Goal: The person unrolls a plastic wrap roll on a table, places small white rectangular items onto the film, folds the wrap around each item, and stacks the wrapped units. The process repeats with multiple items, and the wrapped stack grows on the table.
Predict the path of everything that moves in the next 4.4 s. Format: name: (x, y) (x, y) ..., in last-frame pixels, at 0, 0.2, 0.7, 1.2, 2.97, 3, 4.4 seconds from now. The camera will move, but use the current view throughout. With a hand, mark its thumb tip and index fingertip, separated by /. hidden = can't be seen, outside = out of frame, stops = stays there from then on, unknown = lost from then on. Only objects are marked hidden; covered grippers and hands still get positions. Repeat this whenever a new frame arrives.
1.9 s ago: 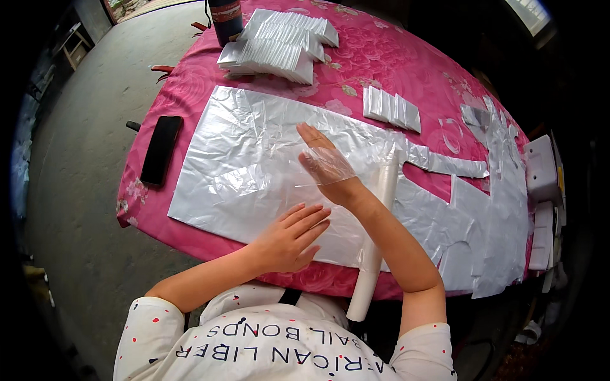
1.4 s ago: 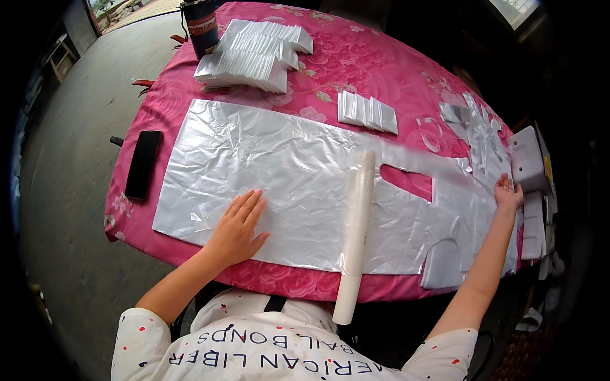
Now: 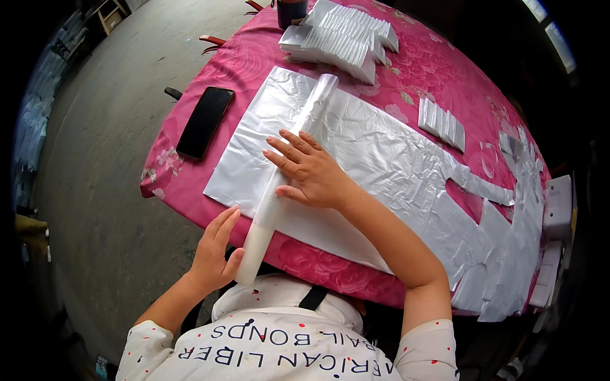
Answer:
cream plastic tube: (284, 175) (264, 156) (286, 173) (349, 199) (308, 250) (281, 264) (424, 207)
thin translucent plastic bag: (288, 152) (272, 137) (303, 141) (361, 170) (400, 203) (405, 204) (364, 218)
left hand: (245, 251)/(235, 212) (243, 249)/(217, 208) (231, 258)/(279, 243) (272, 256)/(313, 270) (245, 290)/(254, 285) (243, 292)/(252, 286) (338, 295)/(363, 267)
right hand: (275, 188)/(269, 151) (231, 162)/(231, 134) (294, 133)/(294, 120) (359, 170)/(356, 150) (460, 173)/(458, 175) (465, 175)/(463, 176) (426, 228)/(437, 206)

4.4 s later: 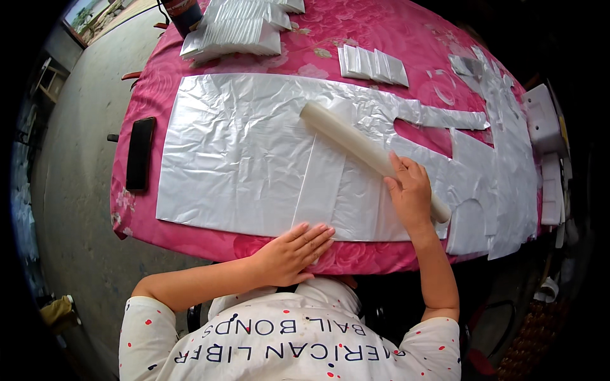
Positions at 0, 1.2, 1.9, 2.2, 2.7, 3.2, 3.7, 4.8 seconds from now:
cream plastic tube: (376, 159) (331, 115) stops
thin translucent plastic bag: (319, 190) (317, 201) (320, 203) (321, 171) (324, 165) (326, 170) (315, 213) (313, 181)
left hand: (314, 276)/(330, 241) (297, 273)/(314, 258) (300, 262)/(308, 186) (295, 200)/(287, 159) (320, 225)/(316, 180) (306, 205)/(316, 186) (292, 234)/(311, 216) (298, 193)/(286, 155)
right hand: (388, 181)/(390, 153) (339, 212)/(314, 195) (335, 217)/(325, 205) (331, 184)/(331, 190) (335, 195)/(344, 177) (345, 186)/(330, 174) (335, 225)/(326, 215) (327, 183)/(331, 195)

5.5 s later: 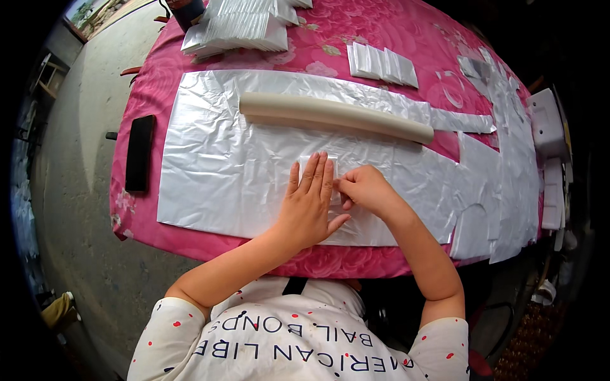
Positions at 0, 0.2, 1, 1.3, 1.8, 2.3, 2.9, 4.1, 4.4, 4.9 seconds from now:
thin translucent plastic bag: (322, 179) (324, 181) (315, 184) (247, 252) (257, 247) (414, 85) hidden hidden hidden hidden
small stack of folded white bags: (382, 65) (382, 65) (382, 65) (382, 65) (382, 65) (382, 65) (375, 54) (344, 176) (339, 188) (347, 184)
right hand: (334, 182)/(341, 198) (334, 186)/(340, 199) (302, 191)/(307, 158) (228, 258)/(229, 214) (274, 241)/(273, 240) (413, 76)/(422, 79) (373, 55)/(382, 52) (348, 190)/(346, 172) (345, 196)/(341, 169) (350, 194)/(367, 179)

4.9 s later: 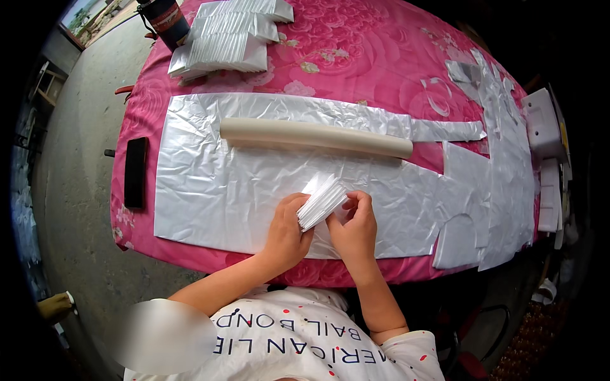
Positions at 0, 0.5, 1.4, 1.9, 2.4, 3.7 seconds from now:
cream plastic tube: (317, 135) (317, 135) (317, 135) (317, 135) (317, 135) (349, 203)
small stack of folded white bags: (321, 202) (335, 212) (313, 15) (291, 10) (292, 11) (325, 17)
left hand: (308, 224)/(308, 198) (330, 257)/(337, 222) (286, 236)/(286, 208) (290, 233)/(292, 209) (286, 232)/(288, 208) (363, 250)/(364, 199)
right hand: (328, 209)/(346, 194) (339, 216)/(351, 221) (318, 8)/(324, 9) (298, 31)/(307, 5) (298, 31)/(314, 9) (476, 220)/(480, 211)

